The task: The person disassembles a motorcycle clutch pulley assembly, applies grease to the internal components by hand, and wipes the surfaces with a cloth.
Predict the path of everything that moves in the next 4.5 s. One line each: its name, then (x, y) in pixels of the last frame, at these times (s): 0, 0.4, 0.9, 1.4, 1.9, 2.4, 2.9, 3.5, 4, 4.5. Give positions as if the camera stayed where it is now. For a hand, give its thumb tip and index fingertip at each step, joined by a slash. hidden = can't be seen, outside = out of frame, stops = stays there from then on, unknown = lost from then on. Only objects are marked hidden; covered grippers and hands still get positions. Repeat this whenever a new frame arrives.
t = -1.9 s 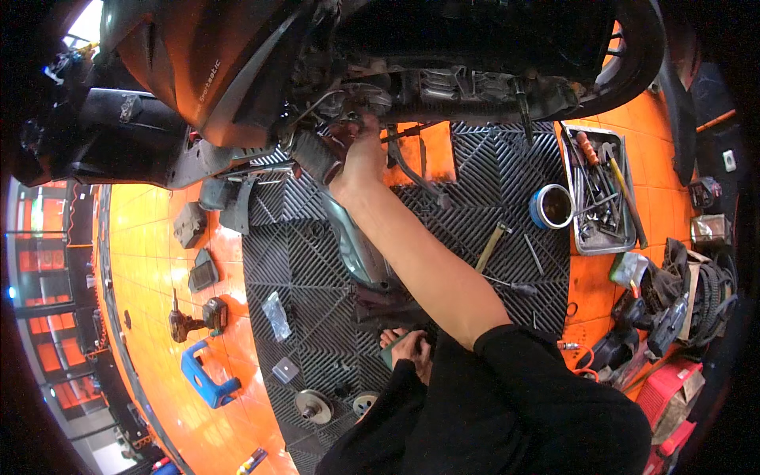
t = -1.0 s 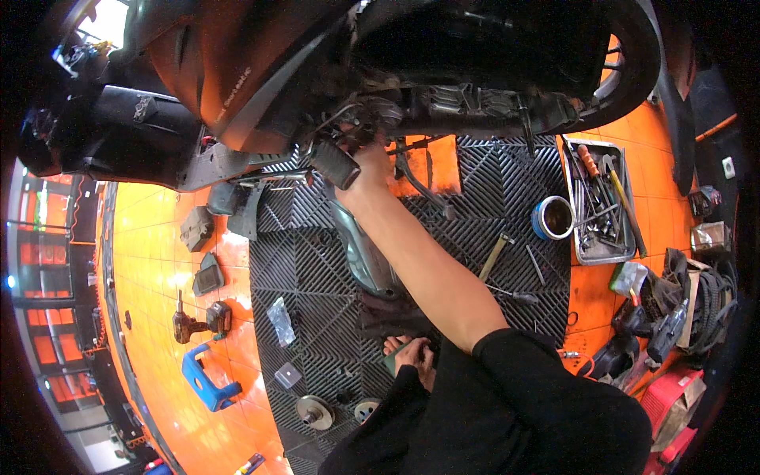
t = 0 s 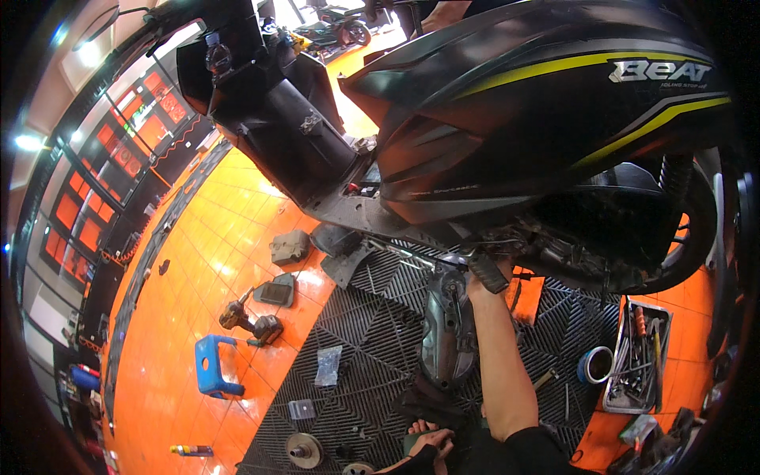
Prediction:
left hand: (450, 442)/(451, 429) (448, 438)/(452, 428) (442, 431)/(433, 422) (439, 433)/(437, 421) (438, 438)/(442, 429) (439, 444)/(445, 434) (438, 432)/(441, 423) (460, 424)/(466, 417) (392, 471)/(372, 454) (337, 463)/(318, 465)
right hand: (504, 240)/(496, 227) (496, 238)/(492, 224) (505, 238)/(494, 227) (499, 243)/(491, 232) (492, 244)/(491, 235) (502, 241)/(488, 235) (511, 222)/(498, 218) (544, 295)/(540, 309) (599, 461)/(611, 444) outside/(631, 445)

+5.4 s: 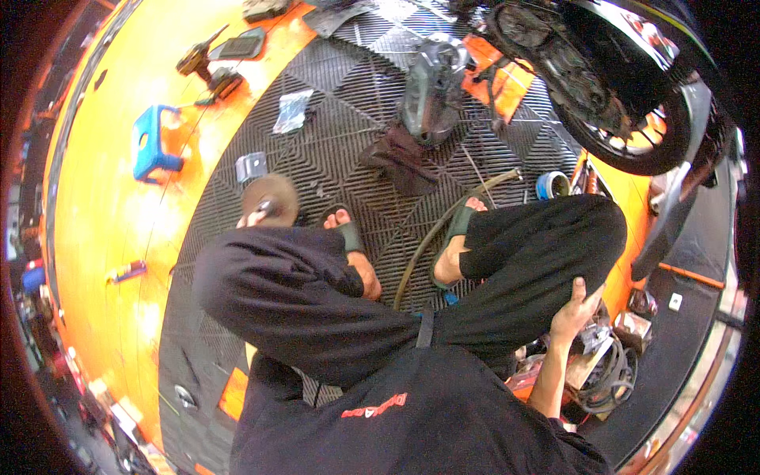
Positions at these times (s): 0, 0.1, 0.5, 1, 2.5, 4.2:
large steel pulley with central shaft: (270, 202) (306, 194) (348, 201) (398, 211) (395, 221) (392, 209)
left hand: (278, 222)/(271, 215) (295, 200)/(295, 191) (405, 213)/(389, 176) (398, 232)/(392, 183) (362, 246)/(361, 232) (307, 263)/(297, 253)
right hand: (581, 277)/(601, 269) (581, 277)/(601, 267) (595, 274)/(602, 258) (587, 281)/(608, 277) (468, 26)/(482, 28) (396, 201)/(404, 195)

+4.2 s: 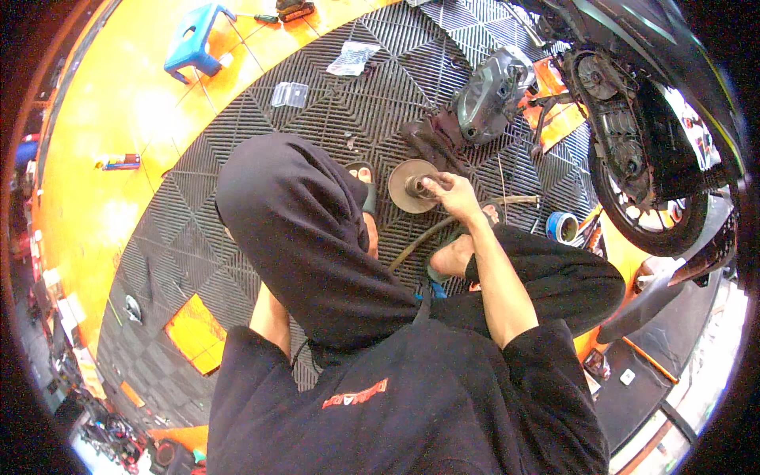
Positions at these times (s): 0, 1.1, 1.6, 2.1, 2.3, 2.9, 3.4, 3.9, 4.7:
large steel pulley with central shaft: (414, 186) (415, 185) (414, 187) (416, 186) (415, 186) (415, 187) (416, 188) (416, 188) (411, 214)
round clutch shoe plate: hidden (144, 171) (182, 148) (257, 115) (303, 101) (433, 186) (423, 187) (421, 186) (414, 214)
left hand: (308, 209)/(301, 196) (155, 157)/(120, 147) (252, 87)/(224, 22) (305, 76)/(259, 31) (341, 112)/(297, 59) (427, 211)/(431, 155) (414, 209)/(412, 147) (417, 166)/(398, 160) (404, 170)/(383, 188)
right hand: (424, 180)/(430, 178) (417, 197)/(422, 168) (428, 197)/(423, 170) (414, 185)/(437, 180) (403, 180)/(442, 157) (457, 133)/(462, 141) (425, 168)/(423, 171) (433, 187)/(441, 198) (433, 173)/(435, 193)

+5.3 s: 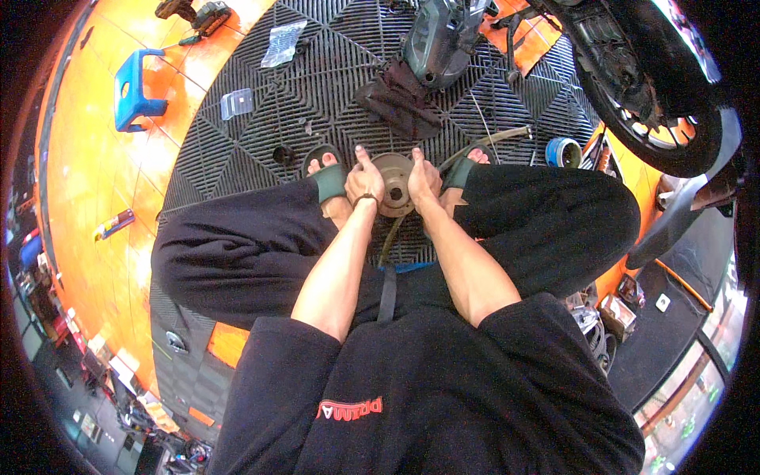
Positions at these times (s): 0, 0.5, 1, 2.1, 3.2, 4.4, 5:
left hand: (361, 146)/(364, 167) (358, 155)/(359, 168) (357, 162)/(365, 173) (357, 164)/(364, 172) (361, 161)/(365, 169) (362, 160)/(368, 169) (364, 152)/(365, 161)
right hand: (417, 146)/(416, 166) (418, 163)/(415, 169) (412, 164)/(415, 170) (409, 161)/(413, 170) (418, 161)/(414, 166) (410, 162)/(416, 169) (412, 152)/(415, 163)

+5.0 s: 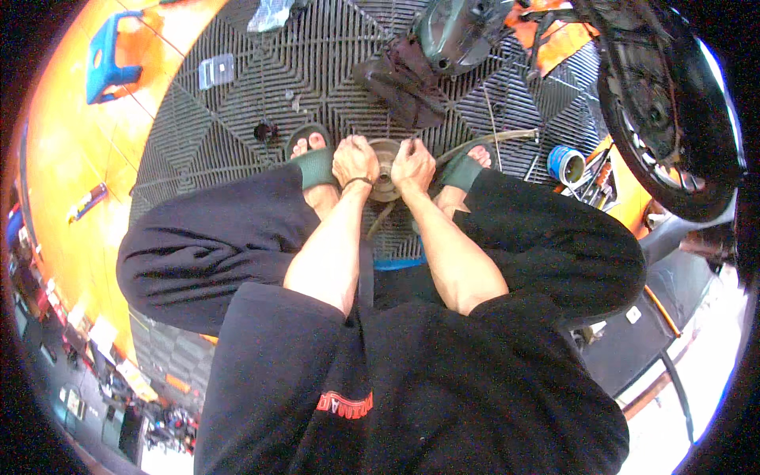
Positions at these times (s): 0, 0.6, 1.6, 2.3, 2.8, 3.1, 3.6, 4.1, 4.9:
large steel pulley with central shaft: (384, 167) (399, 180) (390, 188) (383, 179) (378, 172) (369, 177) (373, 184) (378, 185) (397, 185)
round clutch shoe plate: (384, 177) (399, 185) (391, 195) (382, 183) (376, 176) (366, 181) (372, 190) (377, 191) (394, 195)
left hand: (356, 134)/(356, 141) (363, 155)/(365, 160) (360, 161)/(360, 169) (384, 145)/(372, 153) (372, 144)/(363, 150) (370, 144)/(360, 147) (371, 151)/(362, 156) (374, 151)/(366, 156) (390, 150)/(382, 155)
right hand: (408, 138)/(410, 149) (395, 147)/(412, 151) (395, 190)/(396, 159) (389, 183)/(390, 162) (598, 125)/(592, 131) (587, 203)/(589, 206) (549, 201)/(552, 205) (545, 205)/(553, 210) (508, 129)/(505, 117)

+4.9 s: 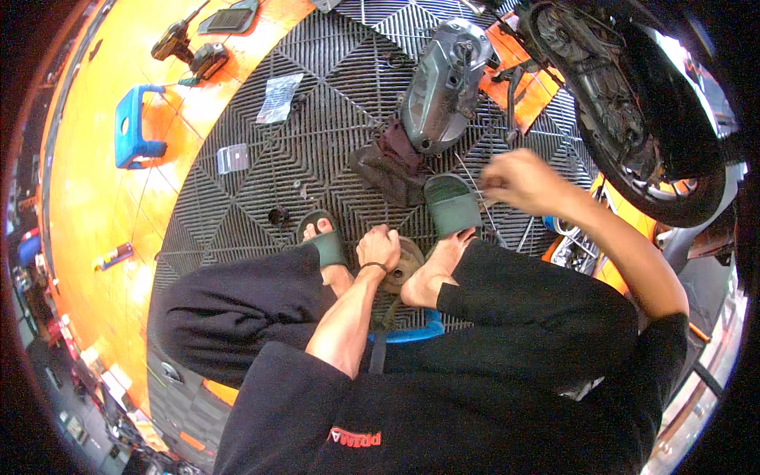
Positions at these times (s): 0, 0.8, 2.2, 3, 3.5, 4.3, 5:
large thin clutch nut: hidden (405, 185) (407, 264) (404, 272) stops
right hand: (488, 195)/(485, 185) (421, 188)/(427, 185) (411, 276)/(414, 268) (402, 282)/(409, 262) stops

